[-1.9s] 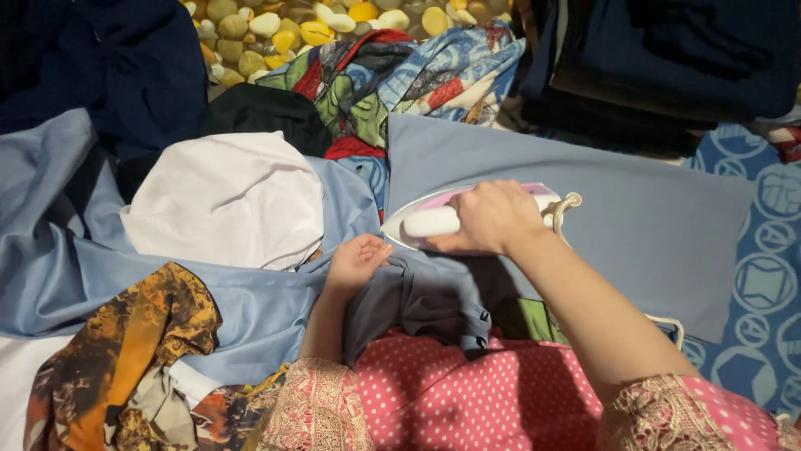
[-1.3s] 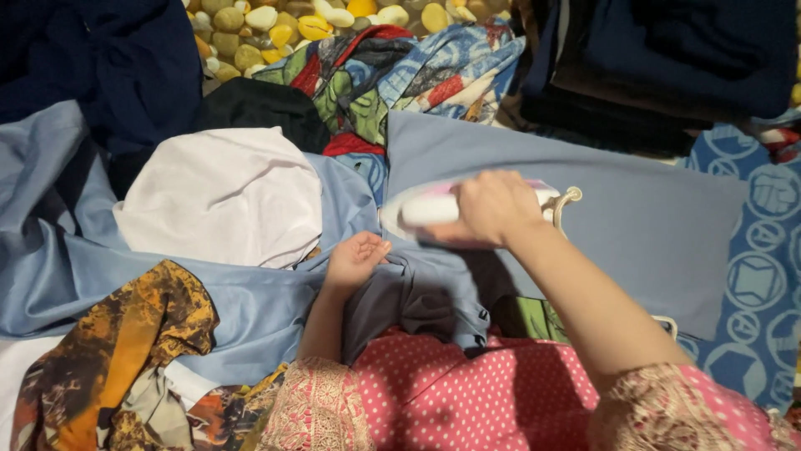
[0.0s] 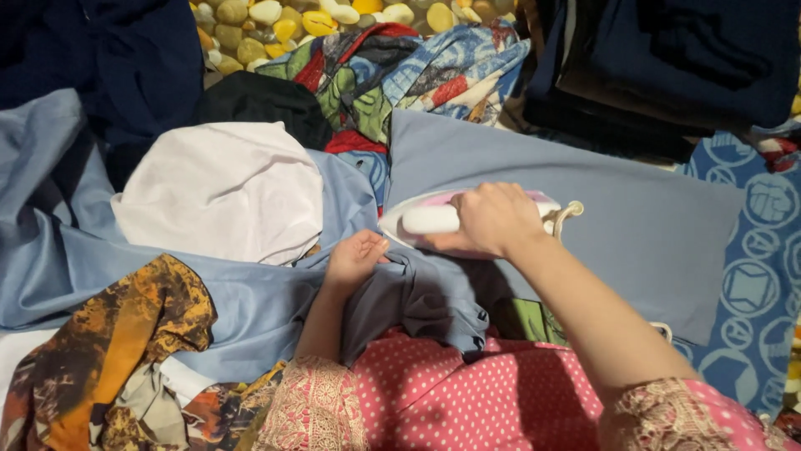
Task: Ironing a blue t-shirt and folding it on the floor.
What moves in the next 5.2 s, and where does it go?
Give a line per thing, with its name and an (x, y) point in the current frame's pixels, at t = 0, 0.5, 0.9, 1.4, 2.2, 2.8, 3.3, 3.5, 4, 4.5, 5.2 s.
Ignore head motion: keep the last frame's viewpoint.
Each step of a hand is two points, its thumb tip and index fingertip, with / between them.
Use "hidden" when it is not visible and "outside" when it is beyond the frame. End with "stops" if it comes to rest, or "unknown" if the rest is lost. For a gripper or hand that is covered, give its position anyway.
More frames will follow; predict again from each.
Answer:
pink and white iron: (469, 220) (467, 207) (486, 215) (502, 240) (542, 251) (537, 176) (512, 135) (497, 151) (480, 147) (497, 171) (558, 243)
light blue t-shirt: (548, 241) (548, 238) (547, 237) (538, 233) (535, 218) stops
left hand: (385, 244)/(386, 246) (385, 243)/(386, 245) (384, 241)/(384, 243) (380, 239)/(381, 242) (436, 255)/(410, 157) (429, 154)/(422, 110) (409, 129)/(412, 88) (392, 124)/(405, 80) (393, 137)/(378, 92) (417, 186)/(396, 141) (411, 191)/(394, 147)
right hand: (428, 243)/(465, 215) (419, 204)/(467, 187) (448, 230)/(484, 207) (460, 251)/(501, 232) (502, 261)/(538, 243) (498, 170)/(542, 152) (473, 111)/(520, 109) (452, 183)/(488, 158) (434, 153)/(478, 137) (447, 159)/(498, 159) (522, 234)/(561, 234)

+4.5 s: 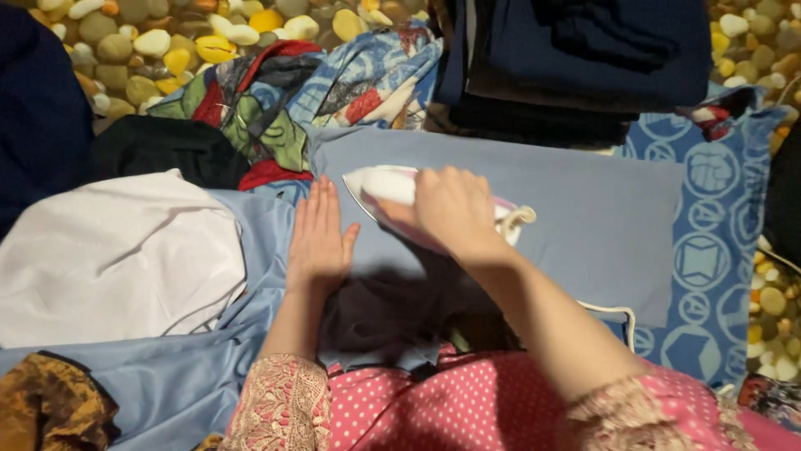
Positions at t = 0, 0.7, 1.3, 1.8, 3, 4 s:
pink and white iron: (428, 207) (495, 266) (577, 229) (611, 278) (642, 290) (717, 315)
left hand: (357, 226)/(327, 184) (356, 229)/(330, 187) (358, 232)/(332, 190) (357, 232)/(333, 191) (626, 325)/(667, 287) (730, 395)/(793, 375)
right hand: (373, 203)/(429, 193) (464, 268)/(508, 257) (568, 199)/(609, 199) (601, 271)/(636, 264) (667, 317)/(692, 286) (740, 363)/(774, 360)

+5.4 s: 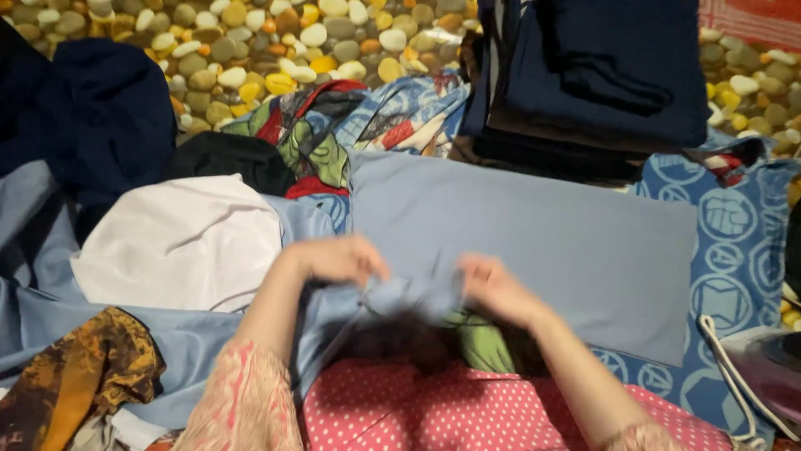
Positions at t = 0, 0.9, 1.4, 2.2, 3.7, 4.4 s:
light blue t-shirt: (513, 251) (519, 244) (519, 245) (541, 254) (673, 331) (722, 408)
left hand: (364, 285)/(383, 281) (387, 215)/(371, 217) (417, 229)/(394, 180) (429, 233)/(417, 205) (531, 273)/(521, 252) (683, 332)/(673, 289)
right hand: (456, 287)/(445, 281) (475, 208)/(503, 189) (446, 253)/(475, 214) (457, 302)/(498, 246) (702, 400)/(711, 359) outside

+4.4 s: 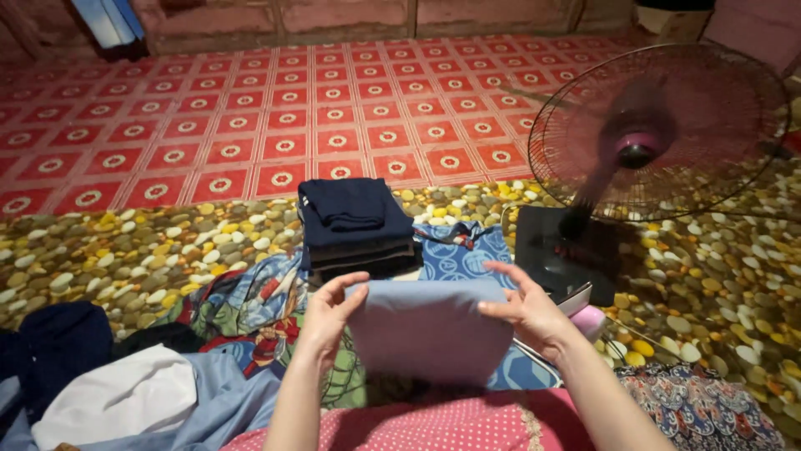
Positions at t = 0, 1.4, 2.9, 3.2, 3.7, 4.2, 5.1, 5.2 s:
pink and white iron: (581, 316) (581, 316) (581, 316) (566, 331) (446, 356) (429, 331) (440, 353) (440, 353)
light blue t-shirt: (432, 328) (454, 267) (433, 310) (433, 310) (433, 310) (433, 310) (446, 310) (445, 310)
left hand: (367, 292)/(366, 279) (397, 303)/(400, 288) (378, 383)/(367, 379) (392, 384)/(381, 382) (382, 385)/(382, 388) (382, 380)/(382, 385) (398, 303)/(391, 313) (403, 301)/(391, 313)
right hand: (486, 301)/(490, 264) (512, 316)/(510, 291) (550, 378)/(553, 384) (568, 338)/(582, 332) (412, 356)/(440, 343) (398, 306)/(433, 308) (482, 319)/(490, 308) (479, 316)/(490, 308)

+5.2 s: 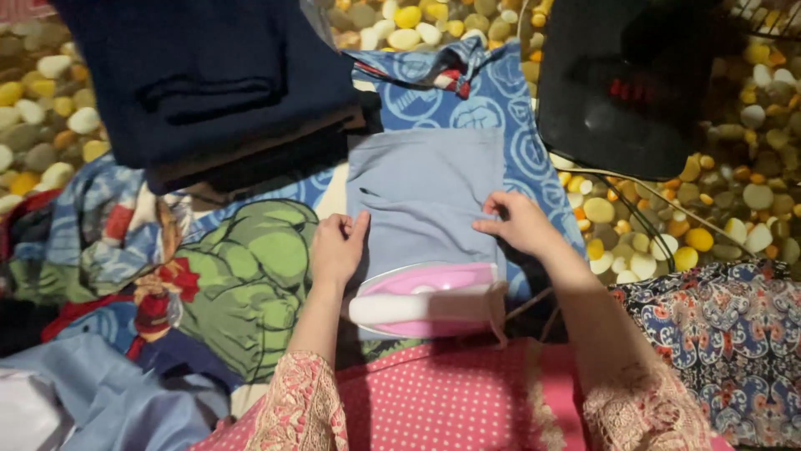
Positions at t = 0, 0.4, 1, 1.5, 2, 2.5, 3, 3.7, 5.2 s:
pink and white iron: (428, 301) (428, 301) (428, 301) (415, 310) (417, 263) (412, 269) (412, 323) (421, 244) (480, 264)
left hand: (364, 215)/(350, 230) (366, 200)/(350, 214) (331, 214)/(322, 219) (356, 332)/(348, 334) (350, 330)/(350, 334) (348, 330)/(349, 332) (348, 333)/(348, 336) stops
right hand: (475, 227)/(489, 213) (479, 213)/(490, 210) (487, 189)/(501, 170) (371, 341)/(395, 304) (374, 265)/(410, 245) (368, 272)/(400, 238) (370, 335)/(396, 300) (390, 233)/(424, 206) (467, 243)/(498, 221)

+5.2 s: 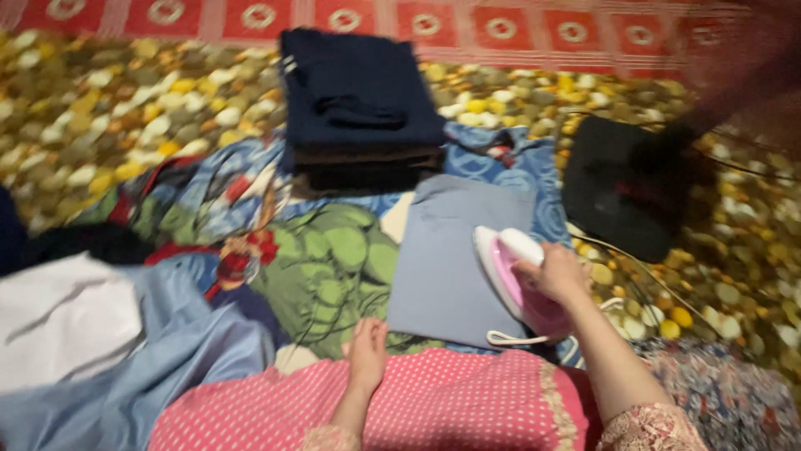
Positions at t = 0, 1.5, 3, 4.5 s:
pink and white iron: (523, 282) (634, 287) stops
light blue t-shirt: (457, 261) (457, 261) (441, 305) (432, 194)
left hand: (386, 327)/(384, 329) (419, 320)/(435, 285) (392, 260)/(381, 267) (360, 206)/(358, 175)
right hand: (511, 268)/(539, 257) (470, 364)/(478, 315) (500, 279)/(505, 287) (500, 202)/(500, 184)

